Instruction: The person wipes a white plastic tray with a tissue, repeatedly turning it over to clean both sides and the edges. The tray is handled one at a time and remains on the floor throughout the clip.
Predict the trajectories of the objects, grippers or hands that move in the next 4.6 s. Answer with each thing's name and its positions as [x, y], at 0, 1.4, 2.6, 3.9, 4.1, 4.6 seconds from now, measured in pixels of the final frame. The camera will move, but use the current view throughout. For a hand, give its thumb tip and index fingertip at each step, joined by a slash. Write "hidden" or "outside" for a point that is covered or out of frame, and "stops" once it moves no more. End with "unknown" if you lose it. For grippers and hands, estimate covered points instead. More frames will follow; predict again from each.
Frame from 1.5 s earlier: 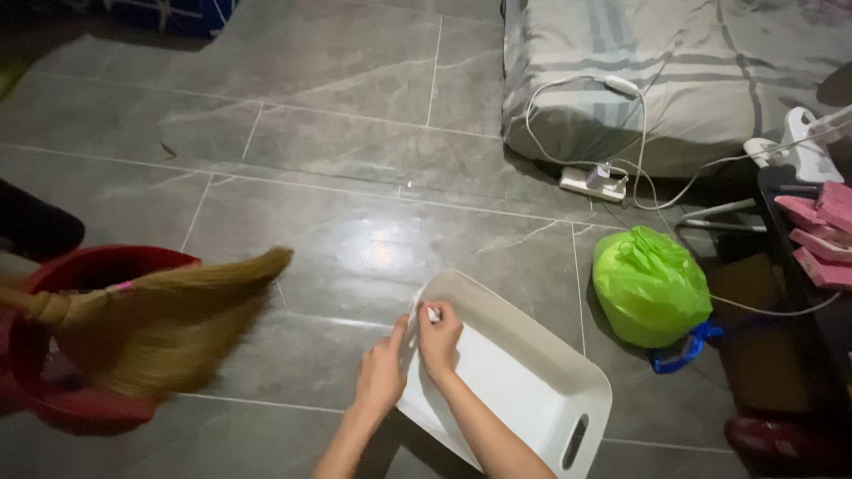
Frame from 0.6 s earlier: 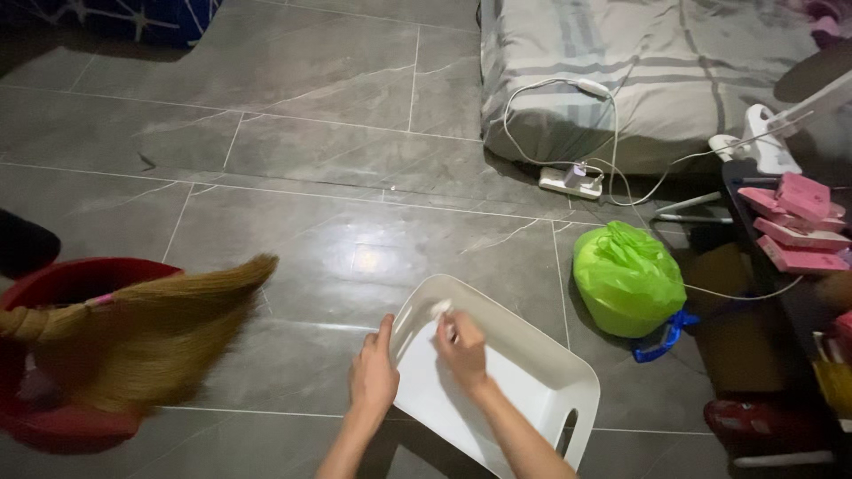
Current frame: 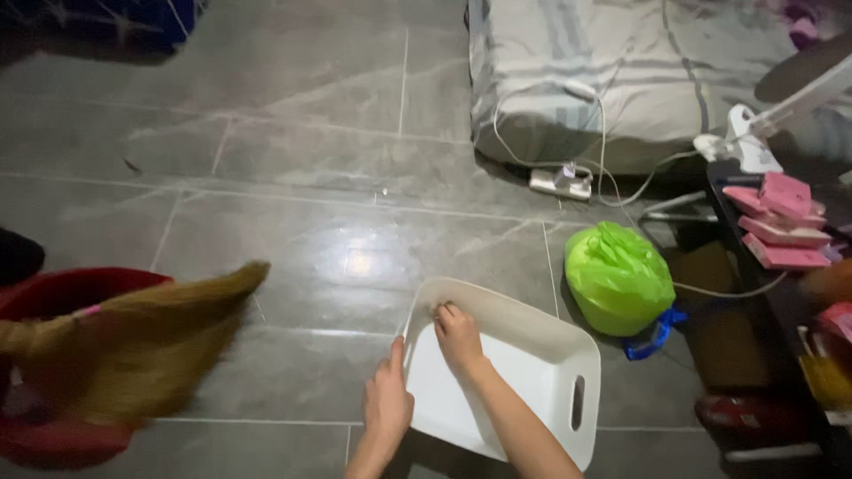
white plastic tray: [501, 373] [467, 405] [461, 401] [479, 394] [484, 374] [487, 384]
crumpled white tissue: [437, 310] [433, 392] hidden hidden hidden hidden
left hand: [391, 385]/[395, 335] [414, 328]/[395, 285] [376, 376]/[375, 364] [404, 443]/[349, 413] [392, 395]/[373, 365] [382, 367]/[380, 321]
right hand: [439, 317]/[438, 309] [442, 383]/[442, 377] [441, 352]/[436, 352] [465, 327]/[465, 318] [442, 338]/[440, 333] [421, 397]/[413, 395]

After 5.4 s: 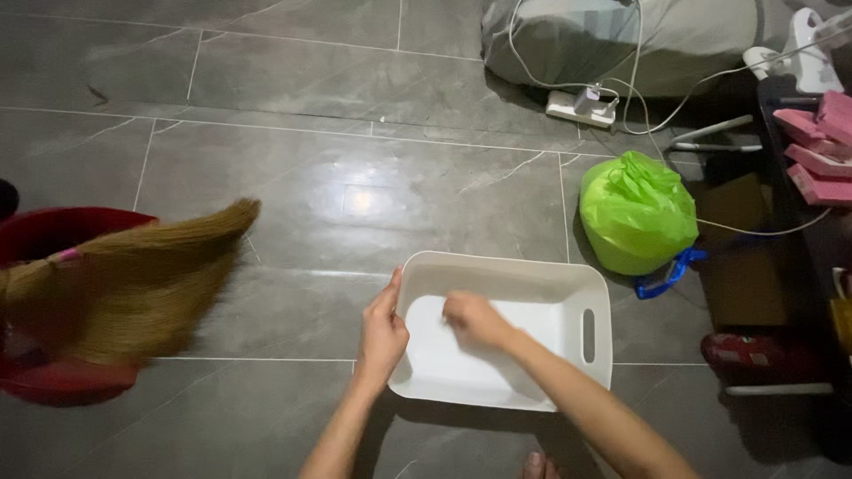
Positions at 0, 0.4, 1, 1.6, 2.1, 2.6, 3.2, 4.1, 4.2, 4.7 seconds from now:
white plastic tray: [502, 333] [503, 341] [508, 351] [507, 355] [508, 359] [516, 370] [516, 370] [516, 370] [516, 370] [537, 364]
crumpled white tissue: [446, 319] [473, 320] [416, 359] [471, 296] [455, 356] [499, 338] [484, 345] [494, 361] [505, 359] [807, 343]
left hand: [392, 317]/[400, 265] [392, 318]/[401, 264] [397, 316]/[408, 270] [393, 315]/[407, 267] [398, 312]/[415, 264] [421, 313]/[412, 276] [478, 352]/[479, 340] [480, 362]/[463, 362] [456, 366]/[435, 352] [374, 387]/[387, 357]
right hand: [446, 341]/[445, 338] [482, 330]/[473, 327] [435, 363]/[426, 356] [477, 307]/[474, 301] [462, 368]/[458, 363] [513, 342]/[494, 326] [495, 360]/[489, 339] [492, 382]/[491, 353] [501, 365]/[500, 337] [776, 330]/[765, 322]

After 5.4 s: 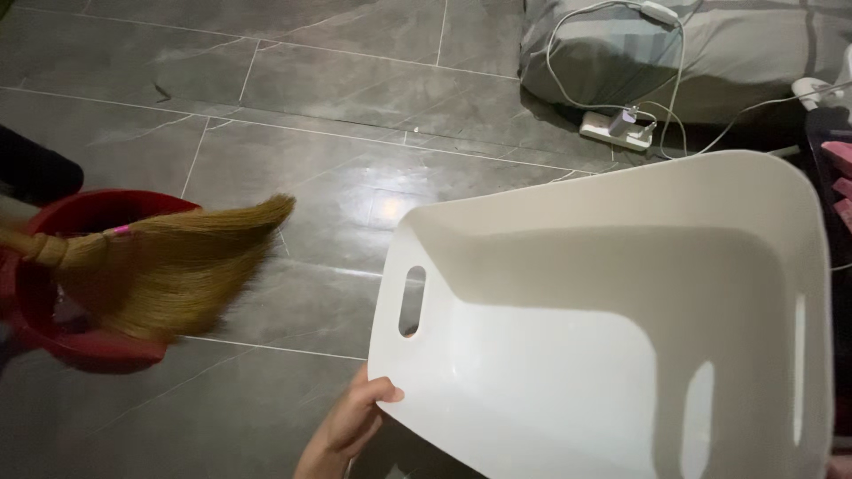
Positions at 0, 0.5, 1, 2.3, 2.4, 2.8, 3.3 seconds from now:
white plastic tray: [606, 339] [606, 330] [485, 281] [512, 340] [508, 347] stops
crumpled white tissue: hidden hidden [552, 275] [425, 351] [417, 355] [416, 310] [405, 312]
left hand: [395, 391]/[408, 358] [404, 378]/[414, 367] [399, 368]/[390, 342] [405, 318]/[410, 293] [407, 312]/[410, 293] [395, 295]/[408, 290] [385, 295]/[405, 297]
right hand: [685, 388]/[685, 372] [666, 312]/[678, 300] [561, 291]/[561, 283] [434, 333]/[429, 332] [435, 345]/[426, 342] [417, 321]/[413, 321] [416, 318]/[409, 311]

